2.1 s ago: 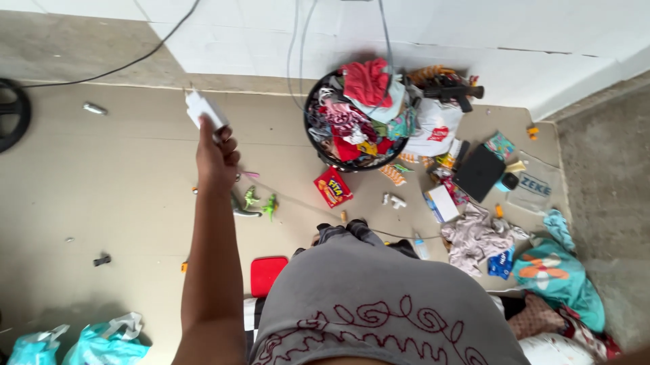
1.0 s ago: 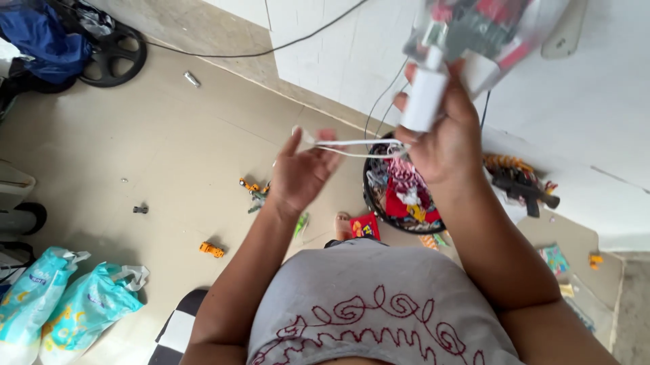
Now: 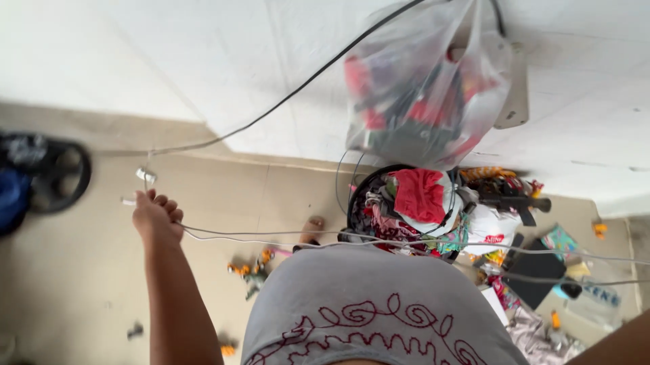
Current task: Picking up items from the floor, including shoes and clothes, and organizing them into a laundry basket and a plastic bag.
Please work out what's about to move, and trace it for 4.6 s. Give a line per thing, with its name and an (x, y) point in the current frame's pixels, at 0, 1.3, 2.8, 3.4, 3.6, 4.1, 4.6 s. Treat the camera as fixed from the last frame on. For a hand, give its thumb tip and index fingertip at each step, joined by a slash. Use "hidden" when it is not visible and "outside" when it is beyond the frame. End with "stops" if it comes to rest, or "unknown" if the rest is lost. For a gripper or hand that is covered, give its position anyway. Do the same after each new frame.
white chargers with cables: (406, 243) (582, 123) (490, 149) (502, 157) (497, 158) (507, 193) (516, 210)
translucent plastic bag of items: (427, 89) (427, 89) (427, 89) (427, 89) (427, 89) (416, 105) (410, 99)
left hand: (141, 192)/(156, 193) (355, 141)/(353, 145) (460, 120)/(461, 116) (445, 164)/(473, 120) (450, 172)/(473, 127) (459, 23)/(441, 40) (439, 137)/(437, 137)
right hand: outside/(631, 169) (608, 136)/(580, 117) (487, 159)/(476, 137) (499, 160)/(487, 144) (490, 164)/(479, 150) (500, 197)/(491, 183) (503, 218)/(496, 198)

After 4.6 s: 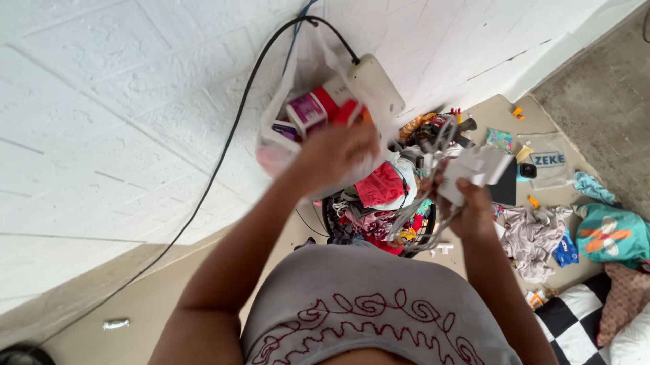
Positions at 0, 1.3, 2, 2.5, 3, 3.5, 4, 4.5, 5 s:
white chargers with cables: (469, 174) (345, 119) (338, 124) (329, 116) (329, 116) (329, 116) (334, 110) (324, 115) (326, 125)
translucent plastic bag of items: (323, 117) (317, 135) (312, 133) (312, 127) (317, 125) (318, 124) (312, 123) (314, 125) (306, 128)
left hand: (372, 148)/(370, 149) (354, 211)/(355, 208) (340, 192)/(340, 190) (321, 153)/(325, 157) (326, 156)/(328, 161) (330, 164)/(332, 168) (331, 157)/(332, 161) (338, 170)/(338, 172) (331, 185)/(332, 184)
right hand: (462, 180)/(445, 165) (324, 178)/(310, 167) (360, 156)/(344, 139) (362, 113)/(376, 101) (363, 100)/(388, 93) (359, 114)/(367, 105) (366, 105)/(366, 105) (331, 113)/(332, 90) (311, 109)/(323, 107)

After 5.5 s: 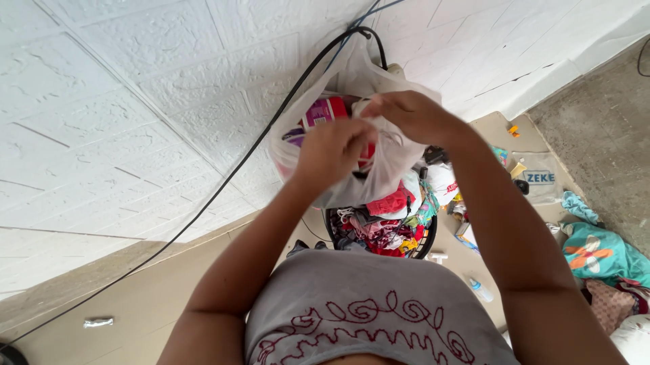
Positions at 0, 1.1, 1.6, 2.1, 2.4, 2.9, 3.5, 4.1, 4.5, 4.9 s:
translucent plastic bag of items: (350, 132) (350, 121) (335, 130) stops
black laundry basket of clothes: (381, 215) (381, 215) (381, 215) (381, 215) (381, 215) (371, 215) (393, 228) (404, 249) (418, 245) (418, 245)
red garment: (391, 202) (391, 202) (391, 202) (391, 202) (391, 202) (391, 202) (391, 202) (411, 224) (404, 245) (398, 257)
left hand: (366, 136)/(371, 134) (368, 146)/(377, 125) (355, 250)/(363, 252) (363, 258)/(370, 255) (386, 262)/(387, 253) (411, 232)/(403, 214) (393, 229)/(386, 214) (408, 249)/(405, 238) (412, 274)/(405, 271) (401, 269)/(414, 239)
right hand: (375, 110)/(368, 113) (406, 117)/(413, 88) (418, 292)/(425, 280) (419, 309)/(421, 310) (417, 295)/(416, 294) (394, 265)/(397, 271) (425, 280)/(423, 275) (455, 285)/(461, 289) (415, 256)/(430, 244) (408, 269)/(415, 259)

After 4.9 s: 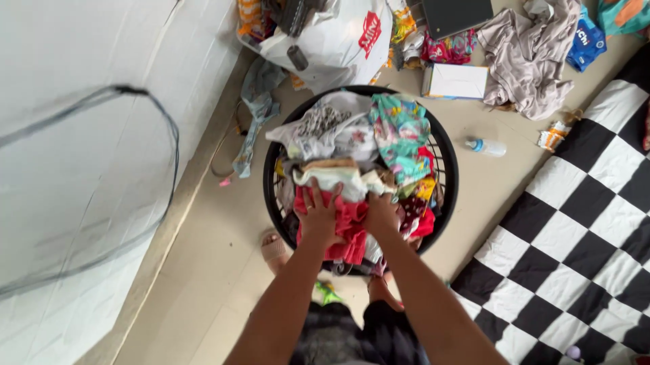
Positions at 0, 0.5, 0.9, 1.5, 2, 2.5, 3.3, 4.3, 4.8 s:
black laundry basket of clothes: (361, 177) (361, 177) (361, 177) (361, 177) (361, 177) (361, 177) (361, 177) (352, 172) (327, 204)
light blue patterned garment: (258, 101) (258, 101) (258, 101) (258, 101) (258, 101) (261, 90) (309, 133) (366, 197) (366, 197)
left hand: (346, 243)/(341, 184) (337, 219)/(323, 196) (339, 202)/(328, 163) (343, 172)/(357, 145) (346, 175)/(356, 140) (269, 110)/(264, 104) (316, 201)/(312, 189) (287, 207)/(257, 184) (272, 260)/(261, 257)
right hand: (363, 219)/(368, 195) (360, 212)/(361, 211) (359, 209)/(376, 183) (375, 166)/(377, 143) (380, 168)/(380, 142) (386, 174)/(392, 147) (378, 171)/(385, 142) (424, 202)/(449, 193) (413, 211)/(425, 198)

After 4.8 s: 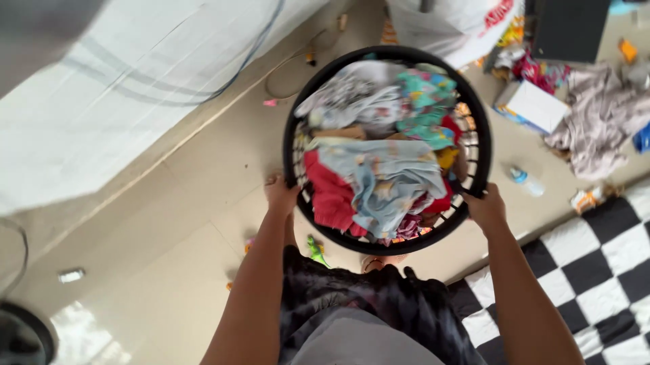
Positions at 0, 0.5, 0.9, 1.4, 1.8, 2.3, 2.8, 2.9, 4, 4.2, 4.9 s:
black laundry basket of clothes: (387, 150) (244, 199) (188, 206) (191, 208) (202, 210) stops
red Fita biscuit tub: hidden (397, 216) (397, 216) (405, 213) (436, 223) (568, 316) (531, 349) (514, 343) outside outside outside
red square lid: hidden hidden (363, 302) (363, 302) (363, 302) (363, 302) (363, 302) (363, 302) outside outside outside
left hand: (299, 186)/(289, 179) (234, 270)/(228, 273) (246, 270)/(231, 265) (247, 270)/(235, 265) (346, 246)/(328, 233) (477, 277)/(467, 260) (483, 291)/(484, 276) (476, 289)/(479, 274) (482, 336)/(493, 325) outside outside
right hand: (461, 193)/(475, 187) (316, 195)/(330, 159) (349, 211)/(372, 206) (397, 216)/(412, 217) (427, 242)/(431, 231) (514, 342)/(496, 333) (397, 342)/(390, 343) (386, 331)/(379, 333) outside outside outside

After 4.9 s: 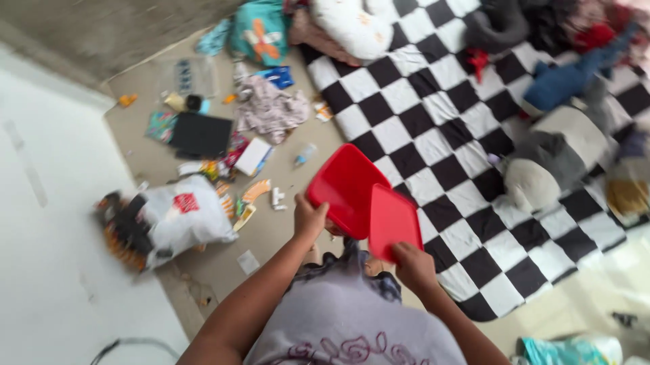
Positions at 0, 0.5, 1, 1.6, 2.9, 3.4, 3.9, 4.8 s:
red Fita biscuit tub: (347, 190) (208, 140) (197, 251) (245, 188) (274, 224) (210, 258) (162, 308) (295, 304)
red square lid: (394, 223) (349, 233) (342, 206) (249, 181) (273, 219) (213, 252) (162, 301) (296, 306)
left hand: (323, 203)/(304, 195) (220, 201)/(198, 197) (177, 226)/(167, 224) (185, 194)/(201, 210) (221, 253)/(217, 257) (153, 282)/(173, 283) (179, 340)/(196, 340) outside
right hand: (410, 252)/(407, 248) (346, 226)/(344, 218) (340, 205)/(341, 196) (292, 208)/(286, 206) (236, 155)/(249, 157) (184, 175)/(201, 178) (188, 225)/(214, 235) (296, 313)/(287, 302)

